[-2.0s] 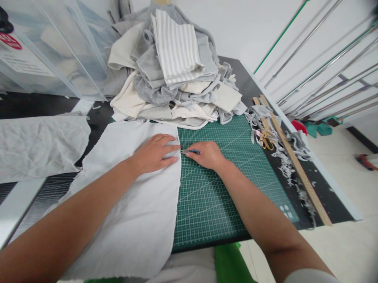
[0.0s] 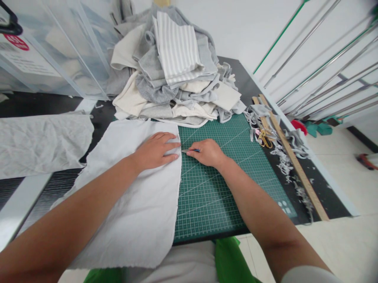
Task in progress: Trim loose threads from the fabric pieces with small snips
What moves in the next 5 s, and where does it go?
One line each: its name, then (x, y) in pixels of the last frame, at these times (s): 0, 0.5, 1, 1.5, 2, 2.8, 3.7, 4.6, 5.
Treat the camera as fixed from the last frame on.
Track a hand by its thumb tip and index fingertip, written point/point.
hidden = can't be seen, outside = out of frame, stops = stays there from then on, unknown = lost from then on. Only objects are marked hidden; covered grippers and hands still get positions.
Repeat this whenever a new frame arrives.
right hand: (186, 152)/(189, 152) (188, 154)/(188, 152) (186, 154)/(188, 153) (188, 155)/(188, 154) (188, 157)/(188, 154) (187, 156)/(188, 155) (187, 156)/(188, 154) (188, 157)/(189, 156) (188, 160)/(189, 156)

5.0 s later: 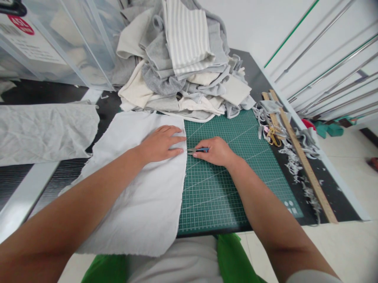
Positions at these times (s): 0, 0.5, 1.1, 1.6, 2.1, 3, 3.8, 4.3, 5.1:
white fabric piece: (132, 185) (131, 184) (132, 185) (131, 184) (131, 184) (132, 185) (130, 180) (129, 179) (132, 176)
left hand: (181, 150)/(186, 140) (181, 150)/(186, 140) (182, 156)/(185, 140) (182, 155)/(185, 140) (182, 156)/(185, 140) (183, 156)/(186, 140) (176, 142)/(176, 130) (177, 138)/(176, 127) (182, 154)/(183, 142)
right hand: (193, 154)/(194, 151) (192, 153)/(194, 152) (194, 156)/(194, 152) (193, 156)/(194, 153) (193, 156)/(194, 155) (195, 152)/(195, 151) (192, 154)/(194, 150) (191, 152)/(193, 147) (190, 150)/(192, 143)

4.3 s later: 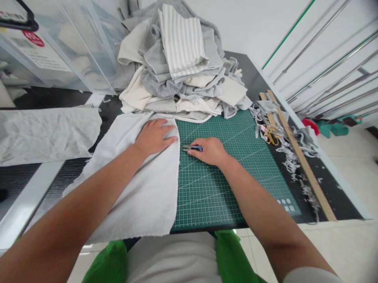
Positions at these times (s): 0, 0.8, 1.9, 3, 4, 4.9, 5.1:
left hand: (175, 138)/(174, 128) (180, 153)/(181, 142) (180, 156)/(181, 142) stops

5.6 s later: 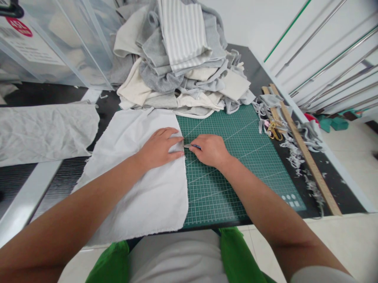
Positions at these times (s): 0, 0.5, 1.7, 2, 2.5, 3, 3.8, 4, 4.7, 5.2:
right hand: (190, 147)/(191, 147) (192, 147)/(193, 146) (192, 148)/(192, 146) (191, 151)/(191, 149) (190, 150)/(191, 150) (192, 149)/(193, 148) (192, 152)/(192, 150) stops

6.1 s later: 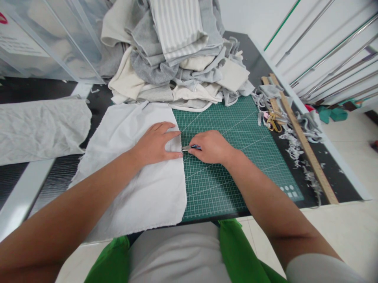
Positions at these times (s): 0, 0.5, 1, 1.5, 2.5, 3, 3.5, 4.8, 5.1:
small blue thread snips: (192, 148) (191, 148) (193, 146) (192, 146) (192, 148) (192, 149) (192, 149) (192, 143) (193, 139)
left hand: (181, 156)/(180, 134) (181, 156)/(180, 134) (181, 156)/(180, 134) (181, 157)/(180, 134) (181, 156)/(180, 134) (181, 158)/(180, 134) (181, 158)/(180, 134) (180, 156)/(180, 133) (180, 149)/(178, 126)
right hand: (189, 150)/(192, 149) (189, 149)/(191, 149) (189, 148)/(191, 146) (189, 149)/(190, 148) (189, 151)/(191, 150) (189, 152)/(191, 151) (189, 150)/(193, 152) (189, 145)/(191, 143) (189, 141)/(190, 138)

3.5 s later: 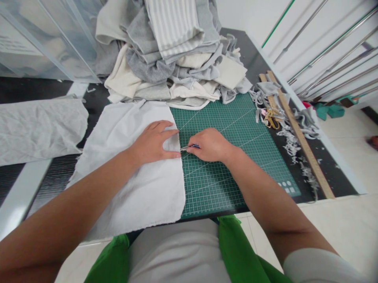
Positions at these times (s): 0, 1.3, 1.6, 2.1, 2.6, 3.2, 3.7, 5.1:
white fabric piece: (129, 167) (128, 166) (128, 161) (127, 153) (129, 154) (129, 147) stops
small blue thread snips: (190, 147) (190, 141) (191, 137) (191, 133) (189, 135) stops
left hand: (179, 157)/(178, 132) (179, 155)/(178, 131) (178, 147)/(176, 124) (170, 130)/(168, 115) (180, 147)/(175, 130) (179, 149)/(180, 127) stops
right hand: (188, 148)/(191, 150) (188, 143)/(189, 141) (187, 139)/(188, 136) (187, 137)/(188, 135) stops

